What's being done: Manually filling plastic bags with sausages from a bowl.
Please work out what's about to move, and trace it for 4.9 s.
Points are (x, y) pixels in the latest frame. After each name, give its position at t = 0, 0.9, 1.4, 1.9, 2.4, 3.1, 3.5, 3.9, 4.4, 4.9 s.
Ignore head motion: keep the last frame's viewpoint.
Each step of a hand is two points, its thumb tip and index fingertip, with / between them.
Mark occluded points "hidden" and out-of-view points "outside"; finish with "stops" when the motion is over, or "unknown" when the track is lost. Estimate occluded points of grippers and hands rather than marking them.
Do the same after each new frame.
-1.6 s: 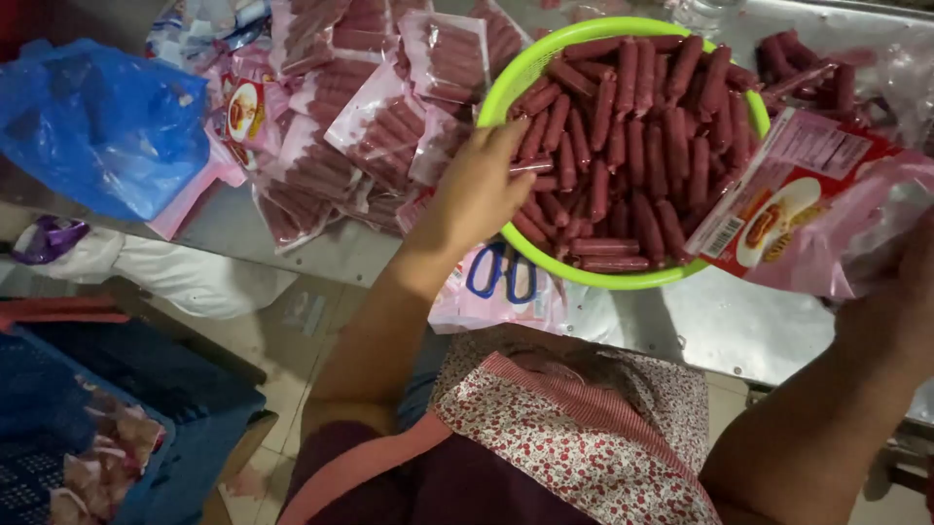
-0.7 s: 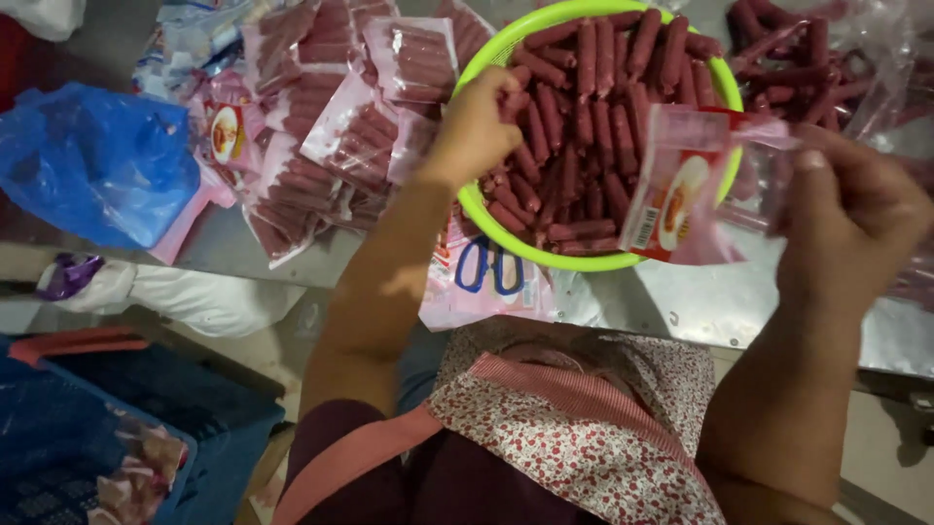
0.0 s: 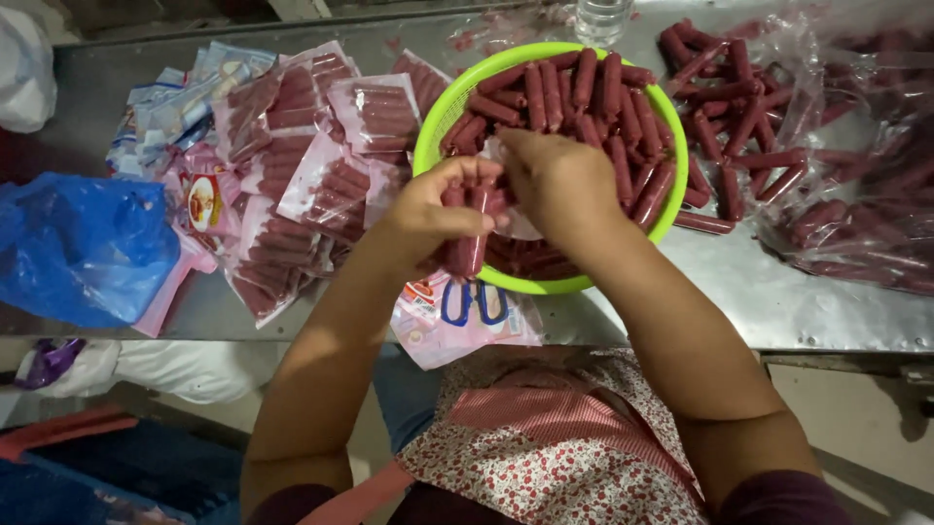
pink printed plastic sausage bag: (514, 197) (507, 190) (508, 201) (496, 157) (521, 148) (537, 130) (542, 133) (481, 137) (338, 95) (366, 135)
handful of red sausages: (470, 226) (457, 144) (497, 195) (496, 175) (521, 155) (534, 137) (540, 146) (477, 141) (338, 97) (368, 138)
left hand: (496, 232)/(498, 174) (467, 118)/(464, 80) (499, 200)/(501, 201) (474, 166)/(486, 157) (493, 144)/(502, 111) (459, 110)/(460, 84) (539, 121)/(477, 88) (455, 103)/(473, 130) (285, 59)/(296, 59) (370, 203)/(362, 213)
right hand: (510, 157)/(499, 140) (505, 138)/(499, 134) (493, 148)/(482, 145) (506, 168)/(489, 141) (529, 142)/(520, 132) (573, 129)/(520, 98) (577, 114)/(526, 118) (588, 120)/(518, 116) (563, 123)/(530, 120) (561, 128)/(529, 126)

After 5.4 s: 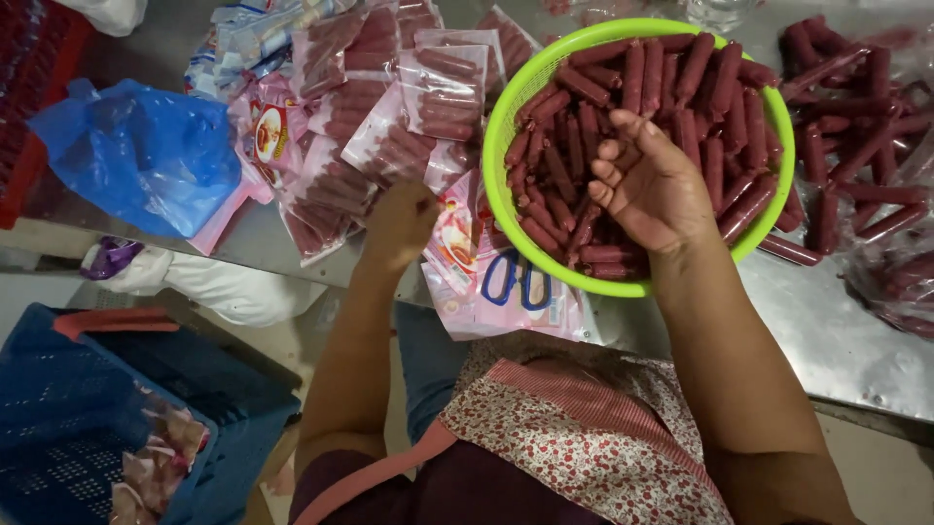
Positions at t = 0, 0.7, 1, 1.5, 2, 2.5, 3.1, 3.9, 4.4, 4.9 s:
pink printed plastic sausage bag: (457, 233) (467, 271) (509, 220) (623, 185) (690, 157) (752, 153) (768, 203) (784, 216) (739, 179) (602, 149)
handful of red sausages: hidden hidden hidden hidden hidden hidden hidden (614, 88) (569, 119) (540, 193)
left hand: (437, 208)/(435, 208) (445, 183)/(449, 166) (478, 151)/(472, 120) (613, 153)/(599, 131) (675, 139)/(659, 116) (619, 126)/(611, 103) (615, 144)/(571, 101) (663, 82)/(646, 50) (594, 106)/(586, 68) (558, 163)/(581, 136)
right hand: (647, 125)/(616, 117) (504, 203)/(495, 186) (541, 171)/(542, 177) (615, 141)/(621, 138) (694, 105)/(701, 134) (820, 112)/(841, 109) (815, 157)/(822, 140) (805, 169)/(805, 155) (734, 132)/(738, 109) (586, 98)/(578, 81)

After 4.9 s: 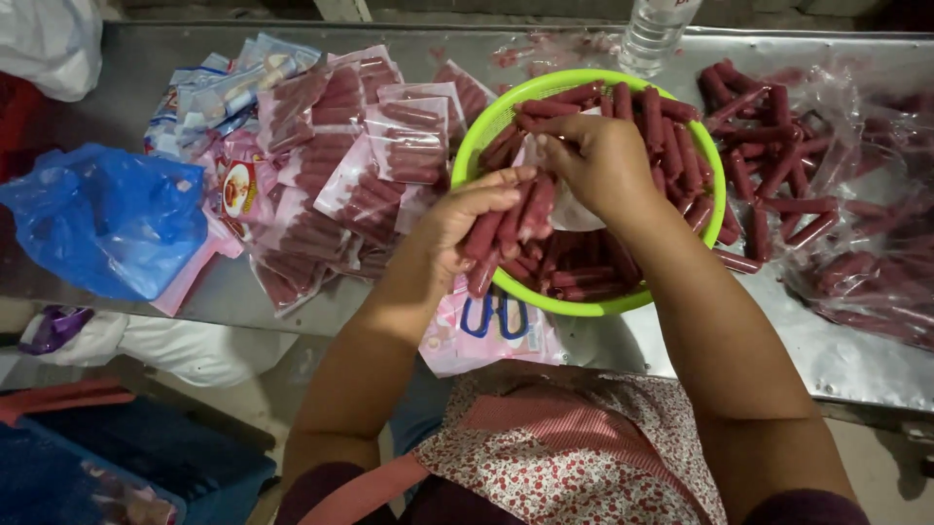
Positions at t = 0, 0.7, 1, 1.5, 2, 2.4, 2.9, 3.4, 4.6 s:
pink printed plastic sausage bag: (562, 187) (554, 190) (565, 178) (573, 179) (579, 178) (565, 184) (564, 199) (547, 184) (575, 174)
handful of red sausages: (508, 226) (499, 187) (509, 141) (543, 108) (551, 170) (541, 175) (549, 184) (544, 188) (566, 179)
left hand: (522, 198)/(540, 172) (536, 184)/(528, 129) (519, 109)/(507, 61) (542, 95)/(499, 63) (555, 173)/(544, 137) (520, 202)/(504, 150) (541, 196)/(547, 175) (555, 188)/(552, 152) (583, 145)/(595, 112)
right hand: (540, 139)/(532, 124) (551, 131)/(543, 128) (584, 101)/(570, 113) (580, 107)/(575, 128) (580, 111)/(574, 121) (579, 120)/(575, 118) (558, 136)/(553, 129) (602, 159)/(575, 147) (637, 162)/(567, 139)

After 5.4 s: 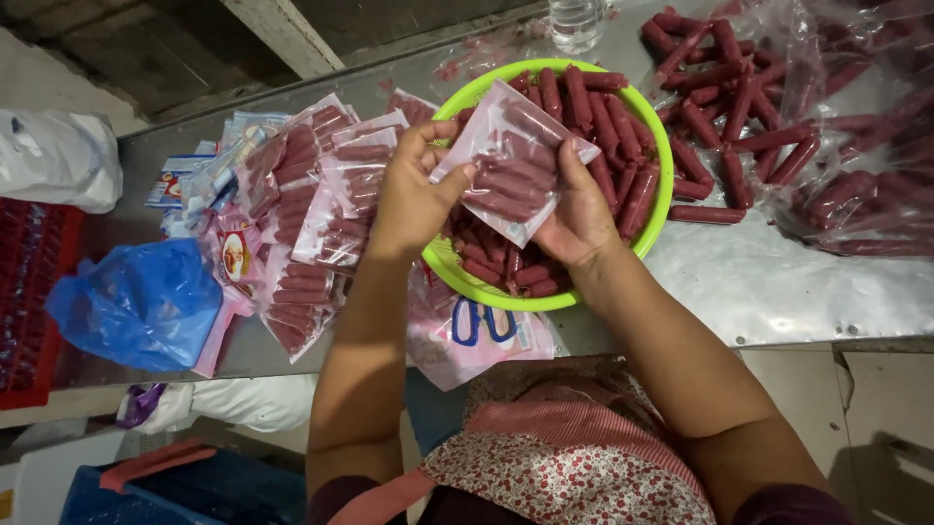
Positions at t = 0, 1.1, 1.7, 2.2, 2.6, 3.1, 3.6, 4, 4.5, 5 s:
pink printed plastic sausage bag: (511, 160) (306, 135) (345, 178) stops
pink printed plastic sausage bag: hidden (411, 285) (411, 285) (426, 276) (376, 254) (391, 272) (463, 197) (511, 146) (610, 168) (589, 176)
handful of red sausages: (511, 165) (308, 135) (350, 177) stops
left hand: (472, 171)/(451, 127) (281, 116)/(296, 116) (332, 183)/(312, 165) (438, 285)/(432, 301) (347, 276)/(339, 276) (366, 278)/(351, 252) (416, 166)/(419, 132) (494, 137)/(501, 139) (511, 198)/(473, 135) (480, 185)/(468, 130)
right hand: (574, 129)/(506, 134) (584, 138)/(523, 149) (544, 145)/(507, 156) (523, 162)/(501, 165) (492, 200)/(467, 196) (441, 257)/(419, 189) (489, 164)/(487, 170) (550, 117)/(558, 156) (663, 118)/(656, 111) (651, 119)/(640, 112)

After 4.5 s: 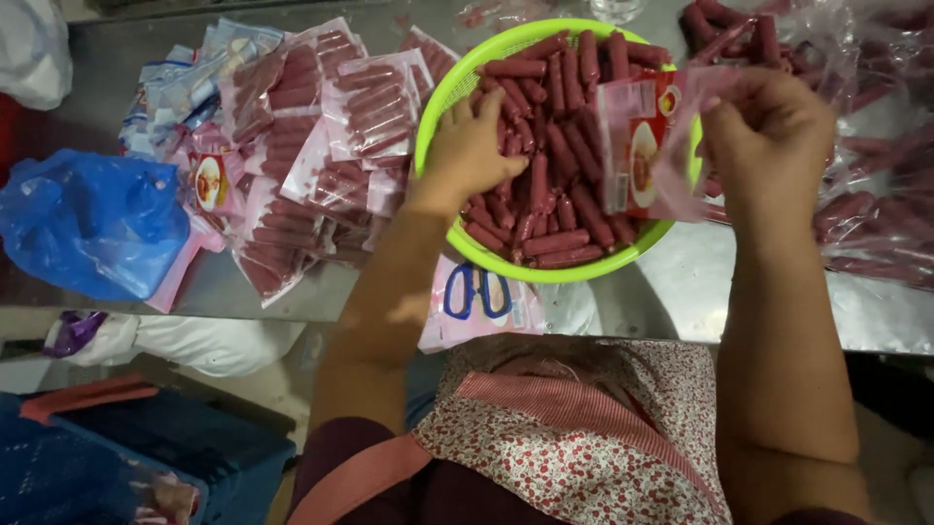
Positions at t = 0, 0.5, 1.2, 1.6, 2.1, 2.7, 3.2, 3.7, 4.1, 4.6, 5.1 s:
pink printed plastic sausage bag: (652, 143) (632, 147) (625, 134) (626, 143) (624, 155) (610, 162) (524, 143) (520, 136) (536, 133) (548, 128) (564, 108)
handful of red sausages: hidden (498, 114) (450, 102) (502, 120) (470, 118) (463, 132) (437, 72) (455, 84) (503, 98) (544, 126) (570, 117)
left hand: (531, 162)/(501, 87) (496, 144)/(493, 82) (463, 110)/(442, 60) (507, 146)/(503, 120) (484, 108)/(462, 66) (461, 83)/(433, 61) (419, 11)/outside (493, 65)/(468, 46) (527, 87)/(506, 73) (526, 112)/(546, 97) (479, 160)/(499, 112)
right hand: (712, 100)/(707, 91) (704, 98)/(693, 89) (678, 76)/(673, 66) (681, 91)/(675, 79) (667, 101)/(665, 93) (646, 109)/(643, 100) (526, 88)/(514, 78) (507, 66)/(514, 97) (519, 72)/(515, 92) (542, 65)/(535, 79) (600, 33)/(587, 47)

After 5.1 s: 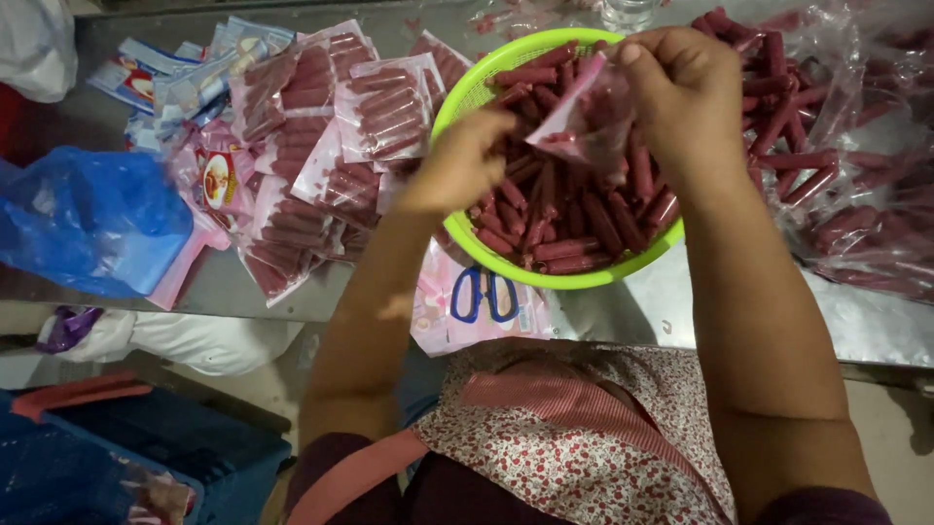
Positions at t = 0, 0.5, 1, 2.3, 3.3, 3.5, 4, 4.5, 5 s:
pink printed plastic sausage bag: (588, 120) (599, 139) (563, 151) (534, 136) (521, 153) (522, 161) (546, 158) (561, 161) (575, 151)
handful of red sausages: (591, 128) (602, 147) (564, 161) (528, 151) (499, 170) (495, 169) (540, 158) (557, 164) (569, 153)
single red sausage: hidden (490, 126) (540, 128) hidden hidden hidden hidden hidden hidden
left hand: (497, 167)/(517, 120) (474, 152)/(479, 122) (554, 152)/(535, 147) (518, 222)/(519, 147) (518, 198)/(491, 166) (494, 199)/(480, 171) (526, 178)/(525, 136) (528, 145)/(536, 90) (511, 123)/(513, 95)
right hand: (624, 47)/(612, 60) (627, 72)/(617, 81) (550, 126)/(543, 128) (574, 130)/(552, 132) (569, 133)/(546, 136) (565, 143)/(538, 154) (552, 171)/(541, 149) (553, 163)/(555, 133) (645, 100)/(553, 109)

